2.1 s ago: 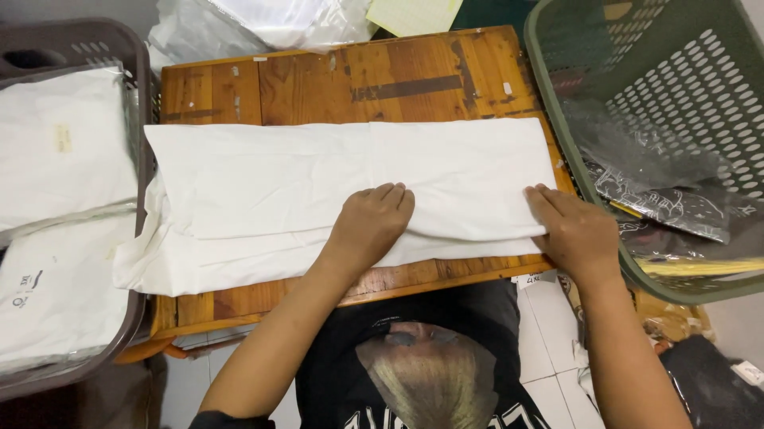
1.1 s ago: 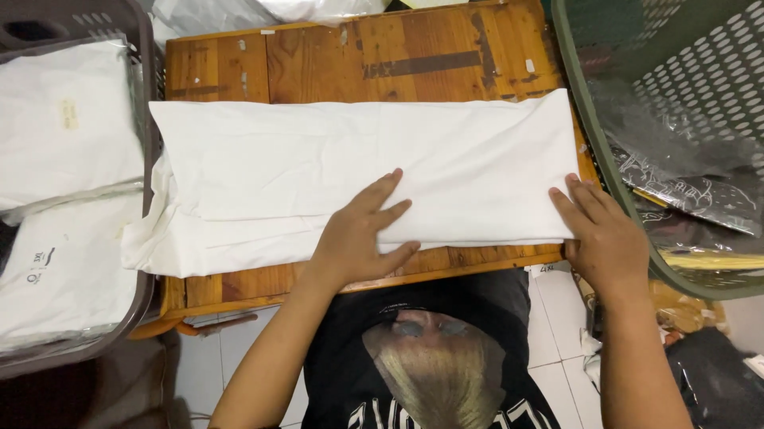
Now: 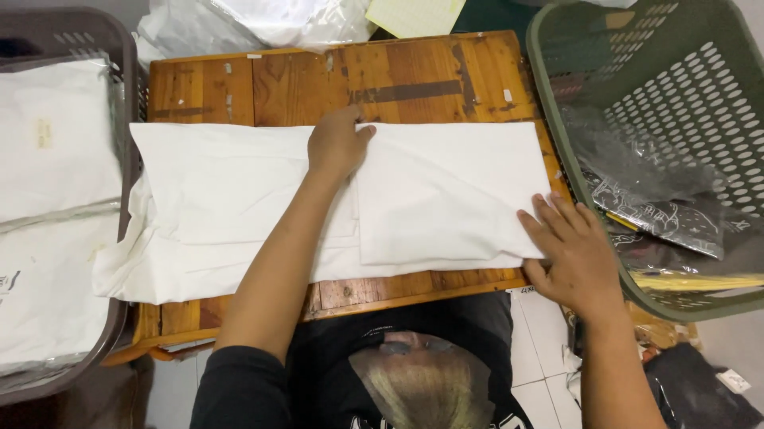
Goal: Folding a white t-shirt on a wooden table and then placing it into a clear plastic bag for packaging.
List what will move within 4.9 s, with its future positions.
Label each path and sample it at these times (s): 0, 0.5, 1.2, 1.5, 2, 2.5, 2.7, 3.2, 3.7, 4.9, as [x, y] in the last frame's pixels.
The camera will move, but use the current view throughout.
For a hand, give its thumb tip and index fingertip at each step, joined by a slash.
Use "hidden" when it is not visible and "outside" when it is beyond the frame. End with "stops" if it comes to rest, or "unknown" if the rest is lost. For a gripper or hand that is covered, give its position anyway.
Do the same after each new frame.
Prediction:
white t-shirt: [334, 205] [350, 202] [355, 205] [354, 205] [352, 204] [357, 201] [356, 201] [360, 204] [355, 205] [333, 203]
left hand: [372, 132]/[363, 127] [375, 131]/[365, 133] [381, 141]/[369, 137] [381, 138]/[368, 127] [398, 122]/[374, 108] [382, 176]/[339, 137] [376, 182]/[343, 150] [363, 160]/[348, 146] [380, 139]/[337, 136] [341, 134]/[314, 102]
right hand: [525, 255]/[515, 215] [365, 260]/[375, 226] [369, 249]/[382, 218] [384, 249]/[387, 228] [422, 209]/[416, 207] [383, 232]/[388, 217] [369, 232]/[373, 206] [383, 196]/[385, 184] [403, 182]/[396, 177] [358, 244]/[365, 197]

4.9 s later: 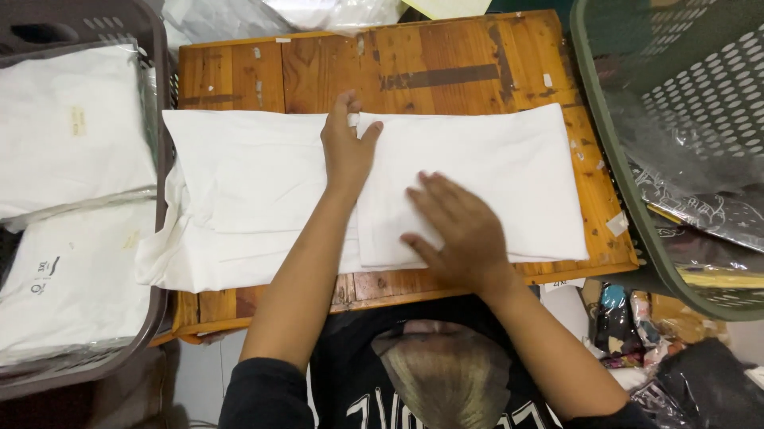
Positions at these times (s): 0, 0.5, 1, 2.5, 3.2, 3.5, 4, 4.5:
white t-shirt: [365, 194] [368, 194] [368, 194] [368, 194] [368, 194] [368, 194] [380, 191] [404, 201]
left hand: [379, 123]/[352, 90] [446, 160]/[431, 126] [444, 254]/[460, 202] [477, 162]/[463, 129] [485, 274]/[502, 227] [409, 276]/[410, 225] [408, 209]/[383, 160] [422, 225]/[403, 170]
right hand: [402, 239]/[409, 190] [505, 129]/[529, 103] [534, 205]/[542, 153] [492, 158]/[513, 124] [500, 234]/[498, 186] [548, 257]/[546, 213] [562, 186]/[581, 173] [611, 226]/[594, 204]

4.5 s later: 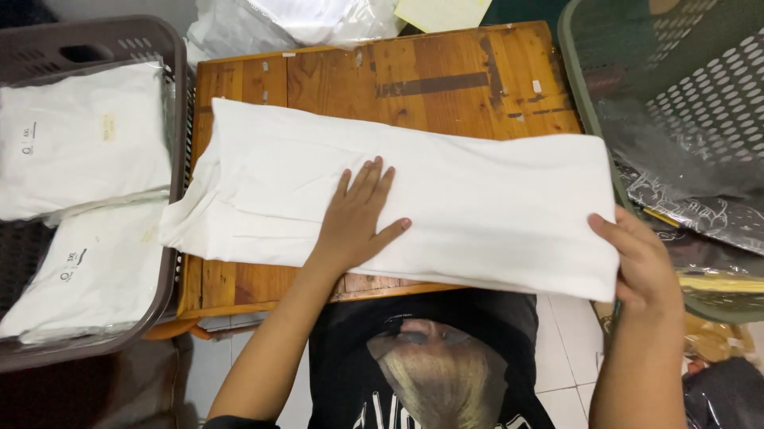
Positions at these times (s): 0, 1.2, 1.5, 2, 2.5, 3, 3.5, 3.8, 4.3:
left hand: [409, 219]/[393, 168] [354, 153]/[365, 136] [336, 138]/[345, 116] [350, 123]/[336, 105] [347, 79]/[343, 87] [367, 88]/[363, 77] [377, 138]/[374, 112] [449, 242]/[434, 217] [461, 306]/[457, 324]
right hand: [593, 221]/[581, 202] [475, 188]/[477, 159] [426, 204]/[438, 165] [433, 190]/[455, 152] [495, 132]/[493, 135] [493, 140]/[495, 119] [413, 313]/[395, 275] [492, 207]/[487, 196] [520, 149]/[515, 155]

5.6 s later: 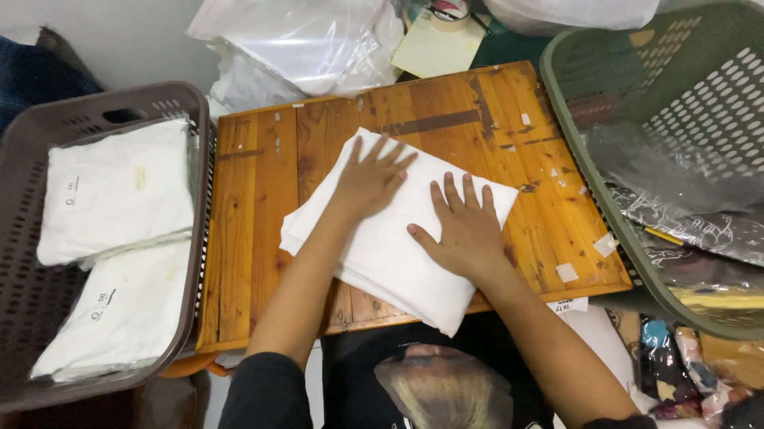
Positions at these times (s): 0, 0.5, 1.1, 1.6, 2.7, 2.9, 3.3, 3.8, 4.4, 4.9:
left hand: [402, 172]/[413, 156] [384, 214]/[395, 182] [375, 271]/[387, 232] [338, 252]/[323, 214] [392, 169]/[384, 143] [394, 171]/[380, 140] [443, 232]/[442, 195] [258, 233]/[246, 206] [377, 154]/[382, 139] [364, 149]/[368, 131]
right hand: [411, 223]/[435, 187] [404, 238]/[416, 198] [389, 268]/[395, 225] [388, 267]/[396, 224] [410, 202]/[439, 176] [456, 200]/[480, 177] [434, 230]/[449, 196] [441, 229]/[449, 193] [383, 272]/[376, 229] [443, 221]/[470, 192]

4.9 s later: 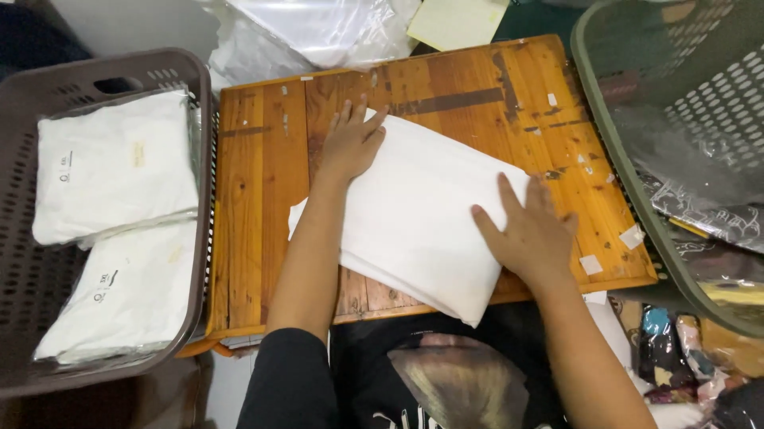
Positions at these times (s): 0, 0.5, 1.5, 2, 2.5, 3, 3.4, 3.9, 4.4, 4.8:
white t-shirt: [413, 212] [413, 212] [413, 212] [413, 212] [421, 216] [412, 231] [416, 263] [432, 274] [439, 300] [450, 302]
left hand: [383, 128]/[387, 109] [452, 216]/[466, 187] [365, 171]/[372, 145] [360, 196]/[358, 166] [316, 219]/[305, 212] [299, 233]/[293, 221] [289, 240]/[292, 230] [311, 255]/[309, 263] [313, 325]/[329, 294] [338, 328]/[353, 312]
right hand: [471, 209]/[498, 178] [452, 242]/[478, 202] [450, 247]/[480, 205] [455, 252]/[494, 199] [438, 306]/[433, 284] [333, 281]/[326, 216] [406, 335]/[361, 330] [429, 360]/[404, 357] [497, 385]/[459, 369] [515, 379]/[501, 372]

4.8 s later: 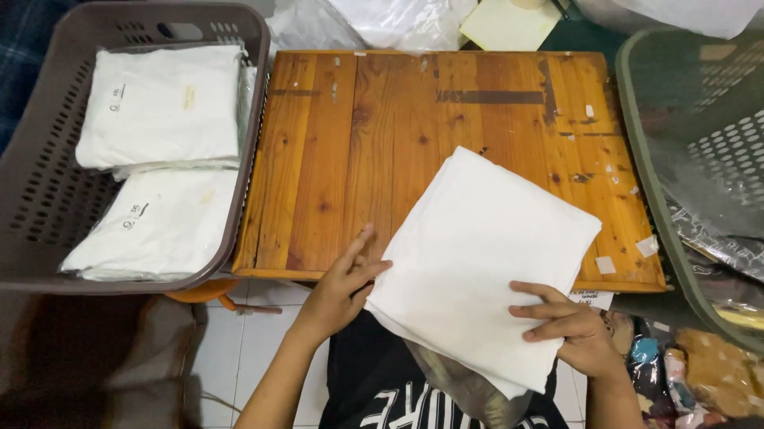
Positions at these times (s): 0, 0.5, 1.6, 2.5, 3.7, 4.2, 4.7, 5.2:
white t-shirt: [483, 269] [485, 275] [441, 136] [446, 185] [451, 193] [456, 189] stops
left hand: [371, 280]/[391, 265] [388, 291]/[401, 284] [391, 107]/[361, 85] [382, 269]/[369, 262] [376, 277]/[359, 257] [379, 259]/[372, 236] [450, 224]/[425, 187] [453, 178]/[438, 144]
right hand: [536, 346]/[524, 337] [519, 359]/[504, 335] [526, 116]/[556, 89] [527, 263]/[538, 249] [539, 249]/[548, 224] [533, 234]/[554, 209] [467, 209]/[471, 175] [478, 170]/[492, 140]

